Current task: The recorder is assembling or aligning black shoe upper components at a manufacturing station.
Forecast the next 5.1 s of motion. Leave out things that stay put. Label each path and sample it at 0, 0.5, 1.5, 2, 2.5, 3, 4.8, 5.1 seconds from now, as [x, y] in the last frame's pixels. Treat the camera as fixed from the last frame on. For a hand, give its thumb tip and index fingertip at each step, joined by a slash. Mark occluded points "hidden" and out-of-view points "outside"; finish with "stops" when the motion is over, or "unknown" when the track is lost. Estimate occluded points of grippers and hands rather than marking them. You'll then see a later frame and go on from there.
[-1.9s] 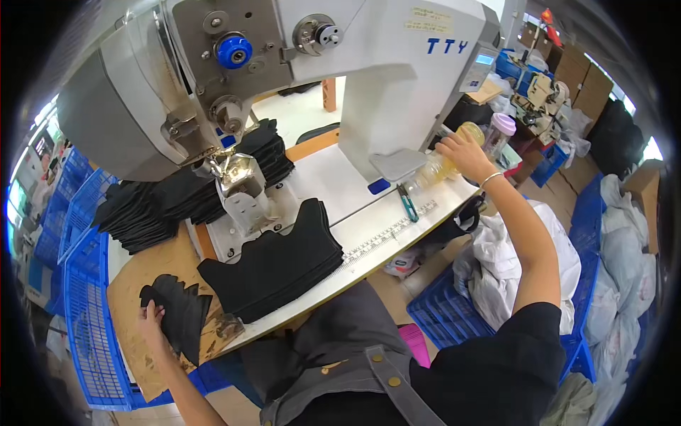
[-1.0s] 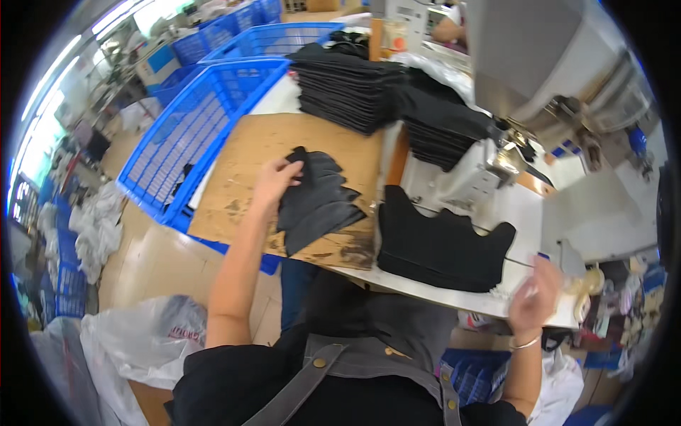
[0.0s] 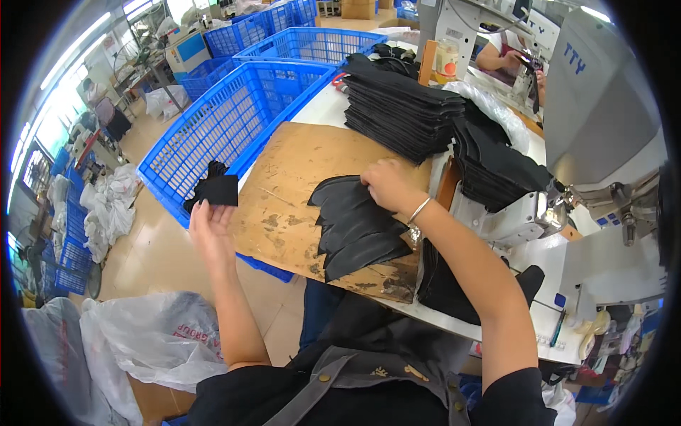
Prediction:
small curved black reinforcement piece: [218, 191] [447, 255] [488, 290] [488, 293] [489, 295] [477, 294] [486, 295] [488, 295]
left hand: [203, 202]/[208, 196] [383, 224]/[407, 226] [482, 297]/[465, 276] [478, 305]/[468, 279] [478, 304]/[472, 280] [467, 287]/[452, 271] [445, 324]/[488, 304] [447, 322]/[488, 304]
right hand: [374, 189]/[369, 184] [464, 276]/[461, 260] [488, 304]/[495, 298] [488, 309]/[498, 301] [484, 309]/[499, 296] [486, 311]/[501, 295] [503, 307]/[515, 308] [503, 308]/[516, 309]

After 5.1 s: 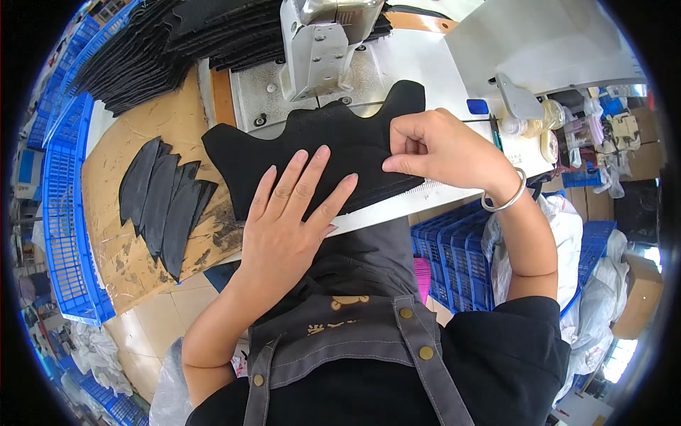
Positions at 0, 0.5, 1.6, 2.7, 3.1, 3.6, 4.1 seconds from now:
small curved black reinforcement piece: [347, 165] [342, 179] hidden hidden hidden hidden hidden
small curved black reinforcement piece: hidden hidden hidden hidden hidden [192, 224] [194, 198]
large black shoe upper panel: [327, 136] [327, 136] [193, 22] outside outside outside outside
left hand: [322, 229]/[352, 179] [336, 223]/[308, 165] [266, 5]/outside outside/[218, 23] outside/[191, 10] [184, 200]/[172, 176] [209, 202]/[192, 178]
right hand: [383, 168]/[406, 157] [382, 189]/[360, 147] [383, 202]/[365, 174] outside outside [427, 118]/[413, 95] [269, 219]/[231, 211]

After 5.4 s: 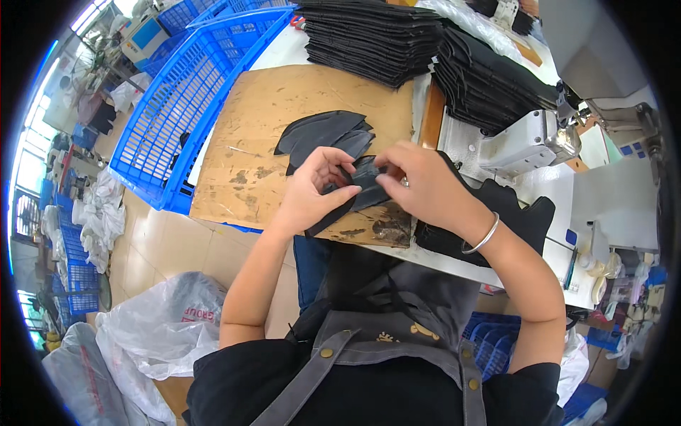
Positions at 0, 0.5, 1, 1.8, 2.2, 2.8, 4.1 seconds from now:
small curved black reinforcement piece: [356, 189] [361, 183] [356, 192] [238, 209] [251, 206] [493, 238] [496, 235]
left hand: [353, 188]/[349, 158] [372, 196]/[353, 168] [370, 197]/[361, 182] [196, 215]/[204, 208] [214, 207]/[211, 185] [485, 221]/[485, 208] [486, 245]/[472, 217]
right hand: [385, 177]/[385, 166] [374, 165]/[374, 173] [379, 185]/[373, 187] [393, 177]/[396, 178] [389, 195]/[362, 151] [512, 238]/[511, 234] [500, 253]/[509, 238]

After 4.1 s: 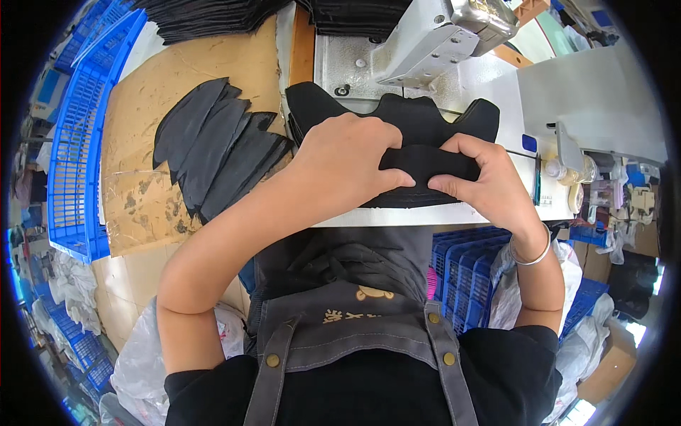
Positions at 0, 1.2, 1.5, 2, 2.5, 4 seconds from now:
large black shoe upper panel: [410, 128] [410, 128] [410, 128] [410, 128] [410, 128] outside
left hand: [408, 182]/[381, 149] [372, 174]/[358, 144] [406, 228]/[427, 156] [400, 223]/[437, 173] [390, 217]/[434, 170] outside
right hand: [433, 186]/[442, 163] [426, 187]/[445, 156] [440, 168]/[455, 163] [458, 168]/[472, 172] [459, 174]/[474, 167] [458, 209]/[453, 196]

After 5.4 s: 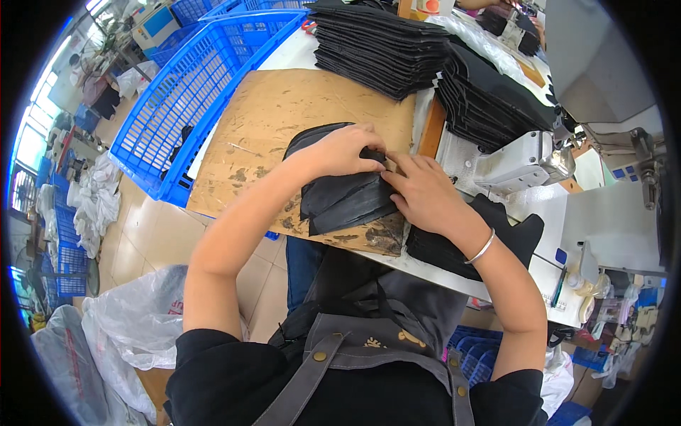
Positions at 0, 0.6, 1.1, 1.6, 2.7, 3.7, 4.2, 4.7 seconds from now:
small curved black reinforcement piece: [369, 157] [367, 169] [181, 213] [429, 228] [483, 248] [468, 244] [486, 247] [483, 245]
left hand: [376, 167]/[382, 153] [373, 165]/[376, 158] [155, 207]/[163, 190] [419, 227]/[432, 186] [474, 253]/[463, 224] [456, 241]/[439, 225] [455, 292]/[488, 243] [444, 286]/[492, 259]
right hand: [397, 197]/[388, 175] [395, 198]/[387, 174] [387, 181]/[380, 145] [443, 259]/[445, 246] [488, 259]/[495, 250] [480, 264]/[496, 242] [488, 256]/[502, 247] [505, 259]/[513, 260]

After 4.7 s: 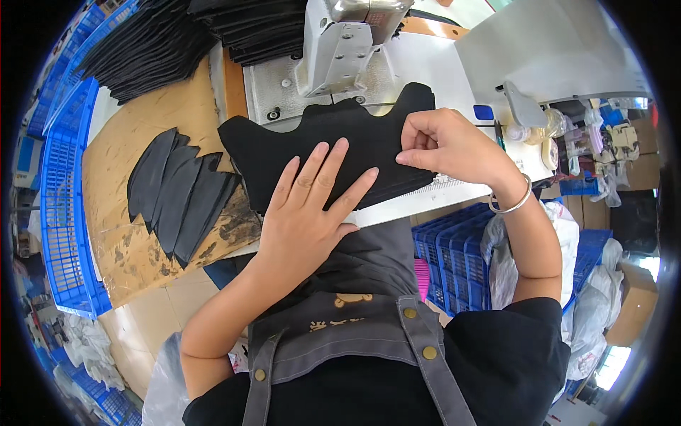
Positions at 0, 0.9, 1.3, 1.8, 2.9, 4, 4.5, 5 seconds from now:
small curved black reinforcement piece: [360, 160] [359, 159] [361, 159] [351, 179] hidden hidden hidden hidden
small curved black reinforcement piece: hidden hidden hidden hidden hidden [154, 214] [133, 246] [347, 181]
large black shoe upper panel: [338, 134] [338, 134] [338, 134] [338, 134] outside outside stops
right hand: [401, 159]/[413, 154] [400, 160]/[412, 157] [401, 161]/[413, 157] [391, 201]/[377, 144] [383, 196]/[348, 168] [238, 194]/[225, 177] [188, 220]/[165, 191] [372, 173]/[373, 165]

